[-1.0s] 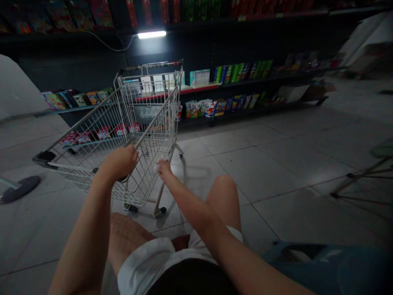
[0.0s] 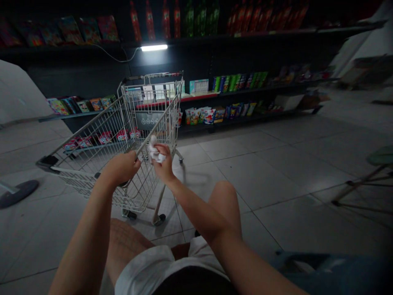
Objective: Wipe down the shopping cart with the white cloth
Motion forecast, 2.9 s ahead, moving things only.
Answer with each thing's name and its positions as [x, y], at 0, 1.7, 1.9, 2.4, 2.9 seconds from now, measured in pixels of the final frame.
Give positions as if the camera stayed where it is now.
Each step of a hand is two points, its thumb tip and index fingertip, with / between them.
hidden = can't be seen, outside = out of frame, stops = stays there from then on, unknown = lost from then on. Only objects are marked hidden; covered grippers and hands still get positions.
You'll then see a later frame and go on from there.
metal shopping cart: [129, 145] [137, 142] [140, 142] [141, 145] [140, 147]
white cloth: [155, 152] [152, 148] [149, 163] [149, 185] [138, 181]
left hand: [138, 161]/[135, 162] [136, 145]/[133, 152] [135, 146]/[131, 153] [132, 149]/[128, 156] [131, 149]/[127, 156]
right hand: [150, 160]/[146, 154] [150, 153]/[147, 148] [146, 162]/[144, 158] [148, 191]/[146, 183] [141, 173]/[139, 175]

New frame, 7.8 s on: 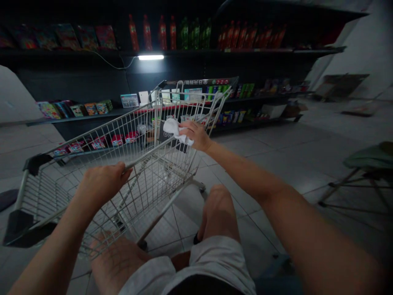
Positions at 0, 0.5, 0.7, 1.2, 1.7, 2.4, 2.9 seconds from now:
metal shopping cart: [134, 164] [131, 160] [128, 159] [127, 160] [127, 160] [119, 160] [113, 163]
white cloth: [176, 131] [181, 126] [149, 138] [148, 188] [156, 194] [192, 127] [233, 80]
left hand: [130, 171]/[119, 176] [110, 169]/[103, 172] [132, 158]/[128, 152] [135, 154]/[133, 157] [136, 154]/[135, 156] [132, 155]/[127, 159] [135, 148]/[128, 148]
right hand: [178, 137]/[174, 136] [176, 128]/[170, 126] [159, 141]/[150, 137] [156, 185]/[152, 187] [162, 193]/[162, 196] [191, 135]/[189, 124] [226, 94]/[226, 77]

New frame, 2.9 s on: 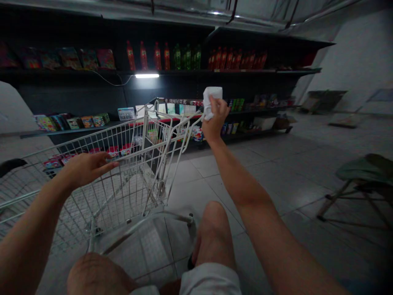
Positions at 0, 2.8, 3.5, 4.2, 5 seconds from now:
metal shopping cart: [101, 176] [89, 184] [83, 185] [82, 185] [86, 181]
white cloth: [211, 100] hidden [165, 143] [181, 128] [181, 149]
left hand: [117, 163]/[111, 163] [146, 145]/[142, 157] [142, 148]/[137, 161] [146, 155]/[133, 163] [145, 155]/[136, 159]

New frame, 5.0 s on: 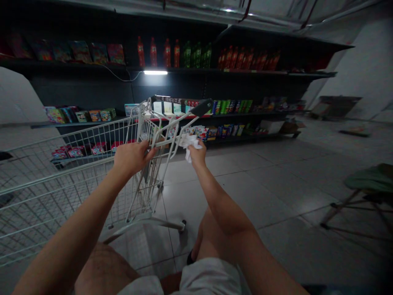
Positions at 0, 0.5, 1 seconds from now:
white cloth: [190, 145] [186, 128] [166, 134]
left hand: [155, 149]/[146, 153] [152, 150]/[139, 155] [124, 156]/[107, 166]
right hand: [188, 144]/[190, 138] [190, 123]/[185, 121] [165, 133]/[167, 132]

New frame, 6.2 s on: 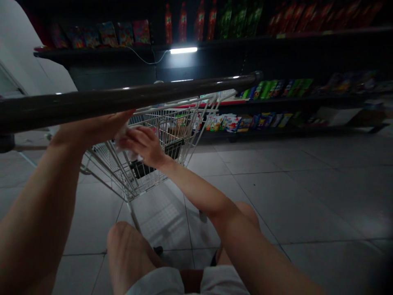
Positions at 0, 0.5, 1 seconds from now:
white cloth: [128, 143] [138, 195] [150, 159]
right hand: [130, 147]/[121, 143] [142, 195]/[140, 197] [155, 166]/[150, 167]

